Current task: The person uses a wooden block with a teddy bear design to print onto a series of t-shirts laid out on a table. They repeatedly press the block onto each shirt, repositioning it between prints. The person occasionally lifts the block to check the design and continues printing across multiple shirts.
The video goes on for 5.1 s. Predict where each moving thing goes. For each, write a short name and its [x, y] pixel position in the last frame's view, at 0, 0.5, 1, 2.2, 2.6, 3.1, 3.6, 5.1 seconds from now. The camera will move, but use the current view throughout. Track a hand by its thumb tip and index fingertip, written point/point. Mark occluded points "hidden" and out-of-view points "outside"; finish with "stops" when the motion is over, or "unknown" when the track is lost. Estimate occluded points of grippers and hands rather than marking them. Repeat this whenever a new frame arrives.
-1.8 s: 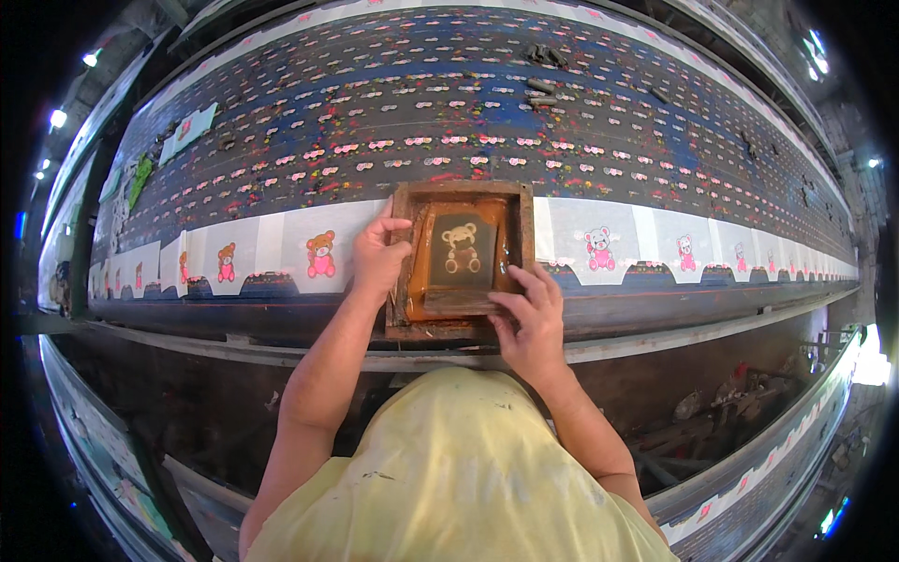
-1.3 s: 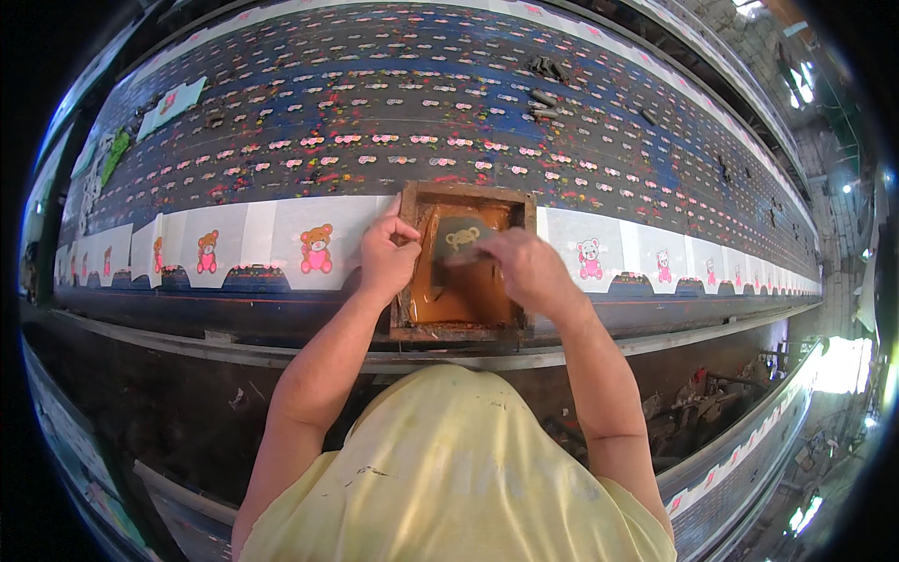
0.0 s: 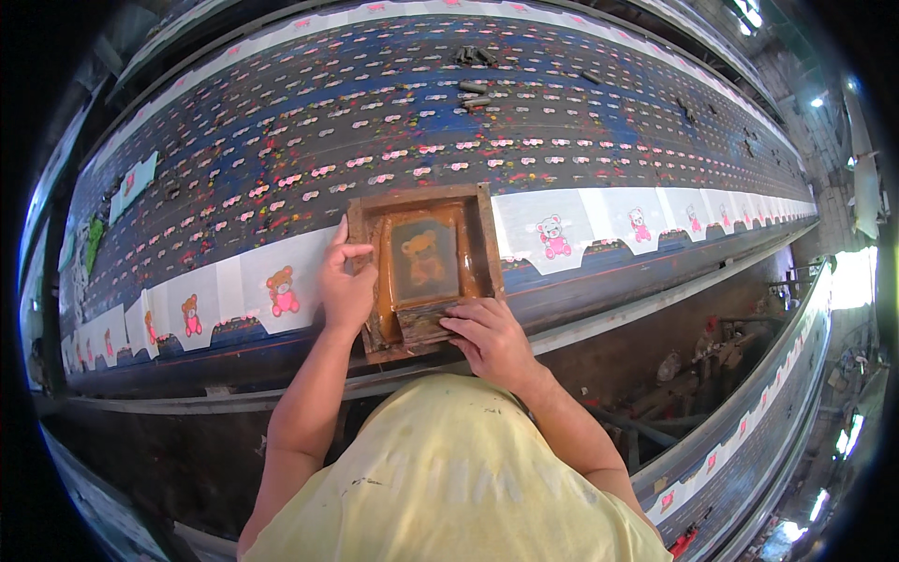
wooden screen-printing frame with teddy bear stencil: [424, 270] [532, 248] [551, 248] [547, 251] [553, 250] [562, 244] [634, 234] [625, 235]
small wooden squeegee: [428, 323] [542, 297] [564, 290] [549, 232] [561, 288] [576, 289] [647, 268] [635, 218]
left hand: [369, 264]/[370, 250] [469, 239]/[472, 224] [488, 243]/[487, 226] [499, 245]/[500, 244] [499, 242]/[500, 237] [504, 235]/[508, 227] [586, 223]/[589, 212] [592, 226]/[596, 222]
right hand: [458, 339]/[446, 320] [559, 311]/[560, 296] [587, 303]/[582, 289] [576, 241]/[552, 225] [584, 303]/[561, 283] [594, 303]/[593, 286] [655, 283]/[659, 269] [653, 227]/[638, 213]

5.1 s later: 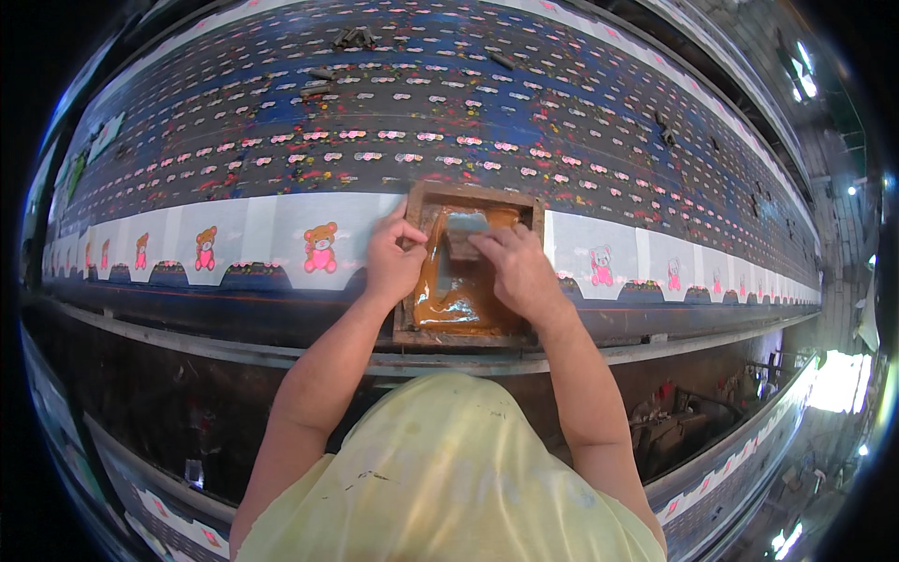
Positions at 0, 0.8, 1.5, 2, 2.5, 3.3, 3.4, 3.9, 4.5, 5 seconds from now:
wooden screen-printing frame with teddy bear stencil: [468, 264] [471, 268] [561, 271] [510, 287] [389, 333] [318, 335] [318, 335] [317, 330] [349, 311] [579, 273]
small wooden squeegee: [472, 244] [472, 303] [564, 305] [544, 357] [440, 410] [353, 401] [353, 400] [351, 400] [374, 384] [576, 326]
white fabric piece with teddy bear print: hidden hidden hidden [596, 246] [563, 269] [531, 268] [518, 262] [456, 245] [450, 240] [450, 240]
left hand: [421, 244]/[420, 240] [418, 242]/[422, 225] [509, 247]/[518, 232] [404, 291]/[399, 263] [307, 358]/[289, 340] [256, 375]/[237, 369] [256, 374]/[238, 370] [253, 373]/[235, 368] [276, 342]/[257, 331] [517, 249]/[520, 229]
right hand: [503, 263]/[476, 239] [493, 320]/[496, 299] [583, 324]/[594, 306] [566, 367]/[576, 352] [487, 418]/[481, 401] [493, 220]/[500, 214] [476, 220]/[484, 217] [396, 185]/[406, 193] [494, 286]/[487, 269] [584, 353]/[587, 336]

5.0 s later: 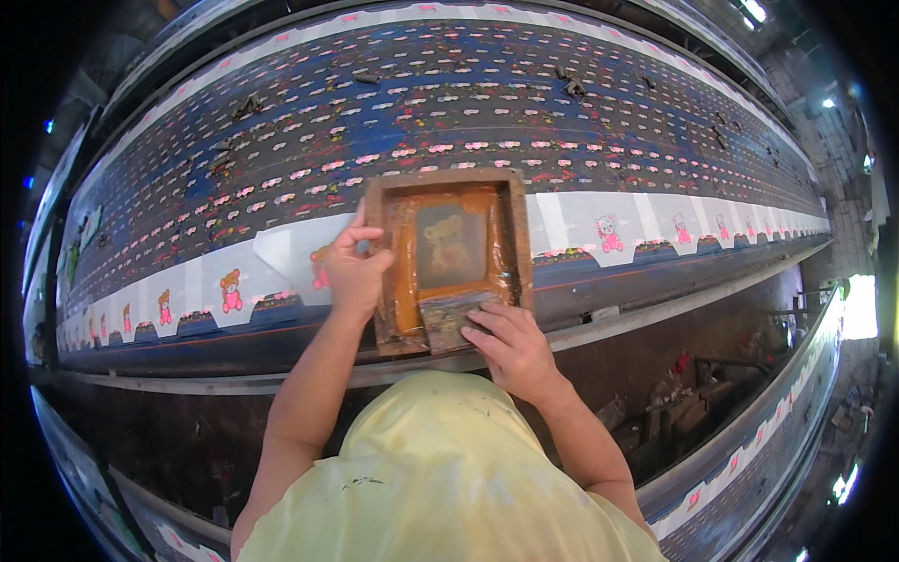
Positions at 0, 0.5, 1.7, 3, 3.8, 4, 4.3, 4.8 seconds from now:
wooden screen-printing frame with teddy bear stencil: [449, 260] [490, 248] [493, 261] [493, 258] [571, 248] [601, 246] [606, 244] [609, 244]
small wooden squeegee: [455, 319] [504, 304] [506, 261] [494, 303] [578, 290] [611, 284] [621, 282] [621, 281]
left hand: [385, 253]/[378, 233] [420, 251]/[412, 226] [442, 253]/[440, 245] [439, 283]/[443, 255] [512, 274]/[518, 264] [548, 267]/[551, 258] stops
right hand: [478, 348]/[465, 327] [531, 328]/[514, 312] [538, 260]/[515, 248] [524, 311]/[499, 295] [595, 302]/[591, 286] [626, 298]/[625, 284] [638, 293]/[637, 281] [639, 291]/[629, 277]

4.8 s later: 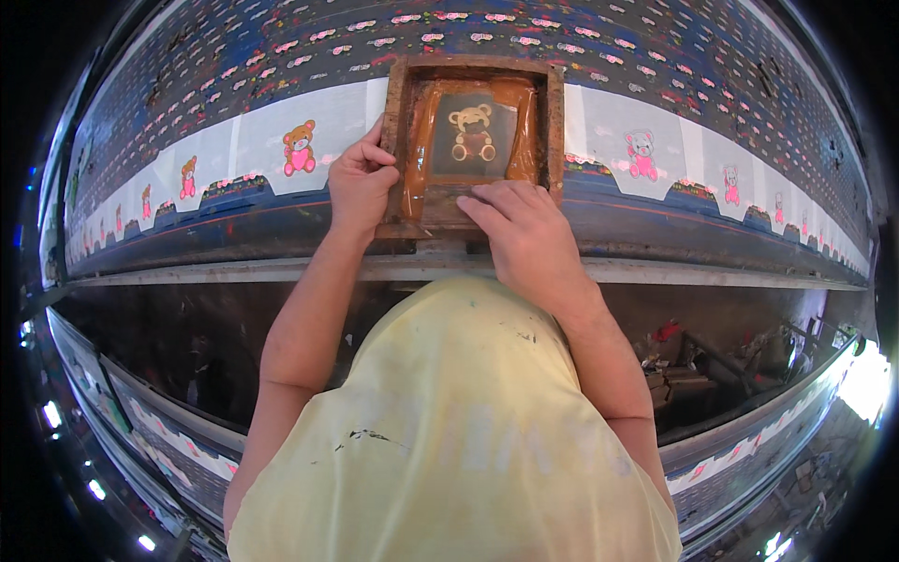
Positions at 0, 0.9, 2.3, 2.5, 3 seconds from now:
wooden screen-printing frame with teddy bear stencil: [471, 149] [481, 146] [622, 168] [629, 167] [635, 166]
small wooden squeegee: [457, 207] [471, 121] [625, 215] [638, 219] [640, 220]
left hand: [395, 171]/[390, 159] [415, 174]/[410, 172] [547, 175]/[549, 171] [552, 176]/[553, 167] [562, 179]/[564, 171]
right hand: [497, 229]/[472, 202] [513, 147]/[475, 121] [651, 236]/[663, 216] [660, 236]/[670, 219] [663, 240]/[652, 217]

